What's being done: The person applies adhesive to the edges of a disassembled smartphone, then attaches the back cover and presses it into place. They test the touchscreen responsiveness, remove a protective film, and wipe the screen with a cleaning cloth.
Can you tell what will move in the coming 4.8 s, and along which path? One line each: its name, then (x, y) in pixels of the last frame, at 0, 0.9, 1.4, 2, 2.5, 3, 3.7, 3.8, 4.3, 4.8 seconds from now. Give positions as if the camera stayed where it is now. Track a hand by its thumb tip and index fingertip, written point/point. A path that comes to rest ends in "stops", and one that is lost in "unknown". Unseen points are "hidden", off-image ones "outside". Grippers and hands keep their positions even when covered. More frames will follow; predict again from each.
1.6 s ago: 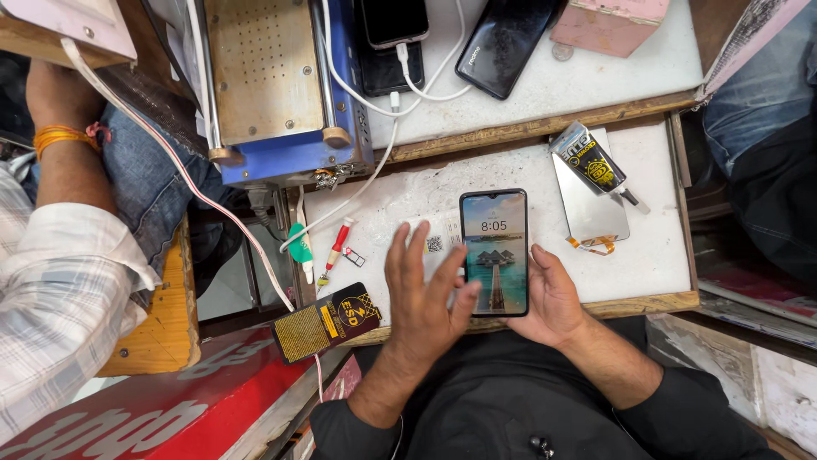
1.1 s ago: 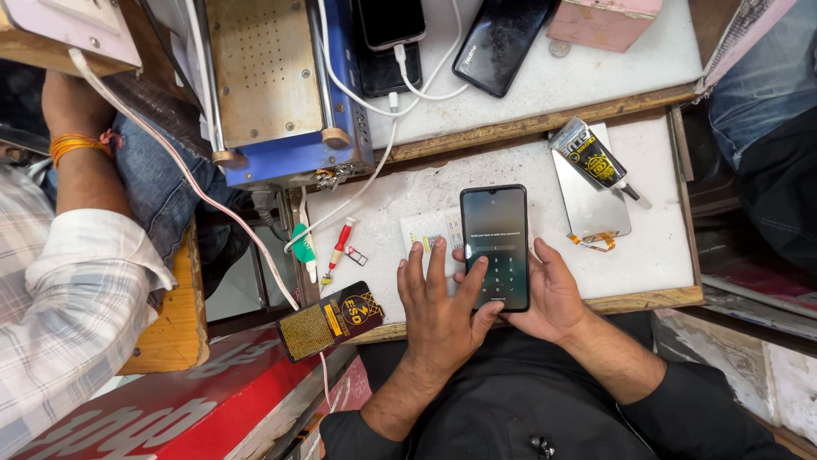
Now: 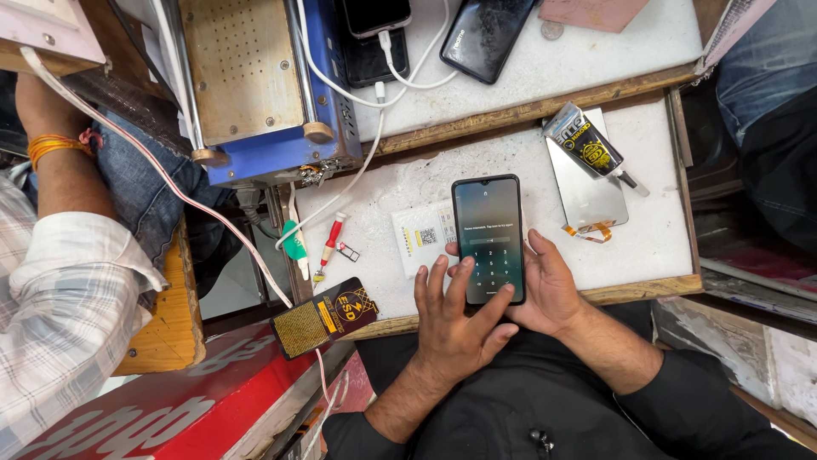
left hand: (517, 327)/(509, 287) (484, 314)/(474, 283) (466, 270)/(455, 235) (468, 276)/(453, 237) (477, 317)/(469, 298) (492, 264)/(475, 219) (486, 272)/(464, 233) (502, 277)/(484, 235) (513, 264)/(493, 219) (508, 315)/(494, 276)

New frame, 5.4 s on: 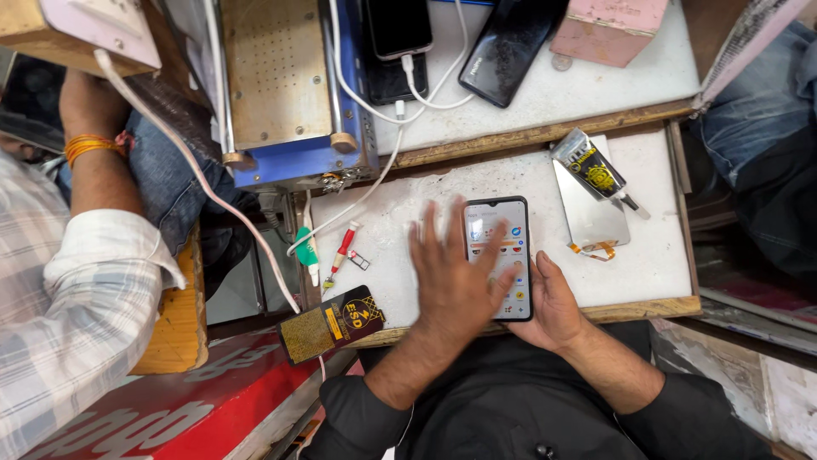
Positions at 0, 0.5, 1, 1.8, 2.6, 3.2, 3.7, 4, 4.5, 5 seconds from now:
black smartphone: (499, 259) (497, 258) (497, 260) (495, 260) (492, 261) (492, 263) (484, 272) (465, 256) (469, 281) (418, 289)
white CROWN paper packet: (442, 234) (442, 234) (442, 234) (442, 234) (442, 234) (442, 234) (442, 234) (442, 234) (442, 234) (427, 246)
left hand: (517, 271)/(501, 227) (540, 362)/(535, 326) (466, 280)/(448, 246) (479, 304)/(466, 266) (486, 297)/(478, 258) (489, 293)/(475, 249) (485, 277)/(432, 216) (482, 280)/(434, 221) (425, 280)/(409, 258) (359, 289)/(370, 277)
right hand: (543, 251)/(495, 242) (546, 247)/(482, 244) (546, 251)/(480, 246) (542, 250)/(481, 248) (540, 249)/(481, 248) (538, 252)/(484, 250) (522, 267)/(477, 255) (494, 290)/(473, 253) (508, 250)/(457, 268) (471, 232)/(455, 227)

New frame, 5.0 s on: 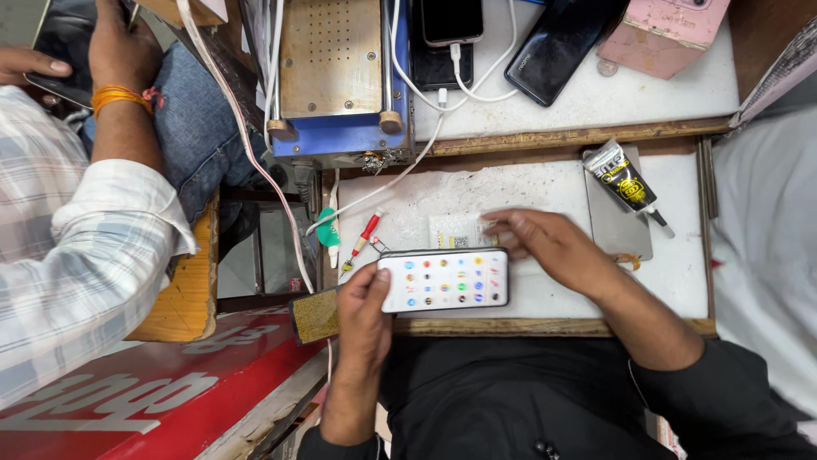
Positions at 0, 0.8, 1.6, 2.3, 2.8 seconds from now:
black smartphone: (443, 280) (464, 264) (464, 256) (481, 256) (477, 252)
white CROWN paper packet: (475, 233) (552, 240) (563, 217) stops
green-backed display panel: hidden hidden (544, 256) (599, 255) (584, 253)
left hand: (386, 273)/(396, 263) (414, 259)/(424, 246) (426, 265)/(408, 235) (473, 288)/(485, 237) (467, 284)/(483, 230)
right hand: (508, 227)/(487, 222) (549, 265)/(558, 225) (533, 295)/(557, 202) (628, 285)/(647, 206) (671, 269)/(671, 231)

